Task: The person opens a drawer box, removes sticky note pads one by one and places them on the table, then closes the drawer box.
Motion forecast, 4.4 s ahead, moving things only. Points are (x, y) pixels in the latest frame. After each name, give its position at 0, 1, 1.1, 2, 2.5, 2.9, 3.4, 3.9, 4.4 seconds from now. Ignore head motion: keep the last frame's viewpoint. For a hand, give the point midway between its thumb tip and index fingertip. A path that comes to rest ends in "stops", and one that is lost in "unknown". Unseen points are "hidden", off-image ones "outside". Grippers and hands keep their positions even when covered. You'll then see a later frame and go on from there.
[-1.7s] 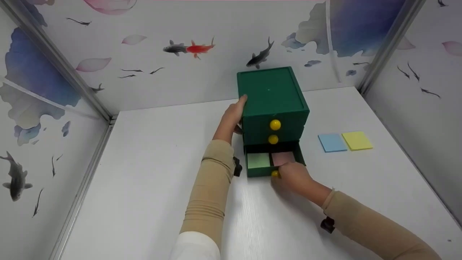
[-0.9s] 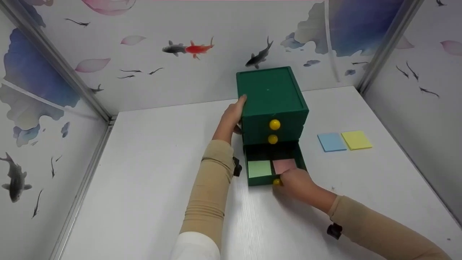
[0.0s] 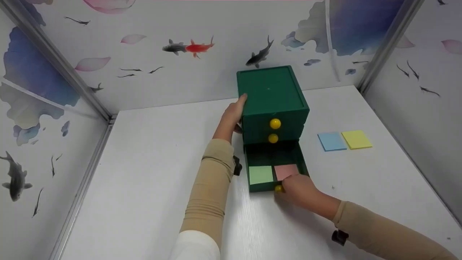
right hand: (286, 193) (288, 197) (288, 196) (285, 167) (284, 165) (284, 168) (285, 170) (290, 171) (293, 171)

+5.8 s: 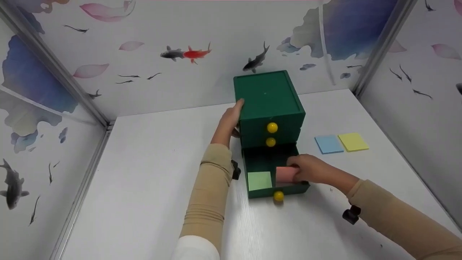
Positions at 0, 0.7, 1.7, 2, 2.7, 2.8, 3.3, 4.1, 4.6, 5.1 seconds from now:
pink sticky note pad: (288, 175) (302, 165) (329, 159) (334, 159) (339, 159) (338, 160) (339, 162) stops
right hand: (293, 176) (307, 164) (334, 156) (339, 156) (342, 155) (342, 155) (345, 156) (347, 161) (346, 161) (337, 162)

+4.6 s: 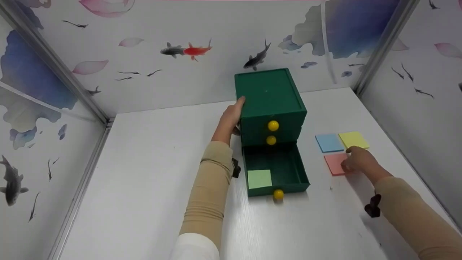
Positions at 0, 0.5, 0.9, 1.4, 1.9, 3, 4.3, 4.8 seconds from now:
right hand: (347, 159) (338, 161) (323, 160) (303, 159) (284, 161) (268, 169) (265, 174) (267, 179)

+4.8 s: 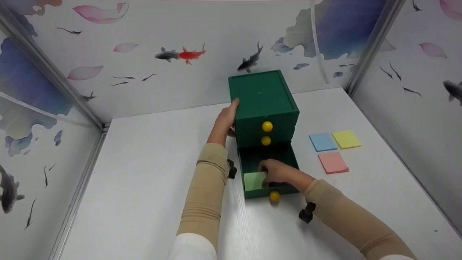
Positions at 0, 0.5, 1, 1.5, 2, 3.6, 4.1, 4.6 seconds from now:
light green sticky note pad: (256, 181) (256, 182) (265, 178) (275, 173) (289, 168) (337, 157) (348, 157) (357, 156)
right hand: (263, 179) (265, 179) (273, 175) (282, 167) (294, 160) (345, 150) (358, 151) (369, 152)

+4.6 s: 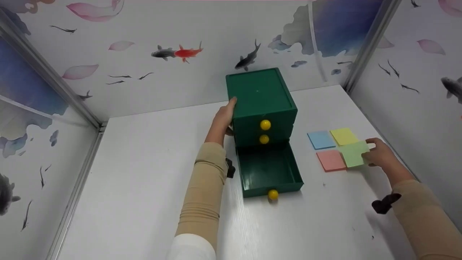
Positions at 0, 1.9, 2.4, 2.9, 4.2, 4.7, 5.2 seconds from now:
right hand: (367, 149) (367, 153) (359, 151) (339, 153) (300, 184) stops

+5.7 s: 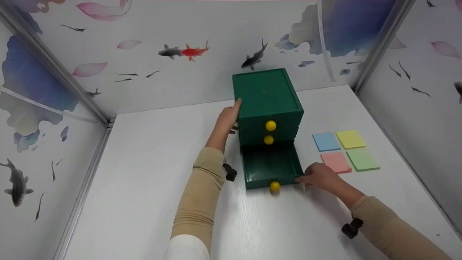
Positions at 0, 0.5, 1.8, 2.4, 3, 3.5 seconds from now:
green drawer with yellow knob: (272, 165) (271, 160) (268, 150) stops
right hand: (301, 180) (300, 174) (295, 158) (293, 153) stops

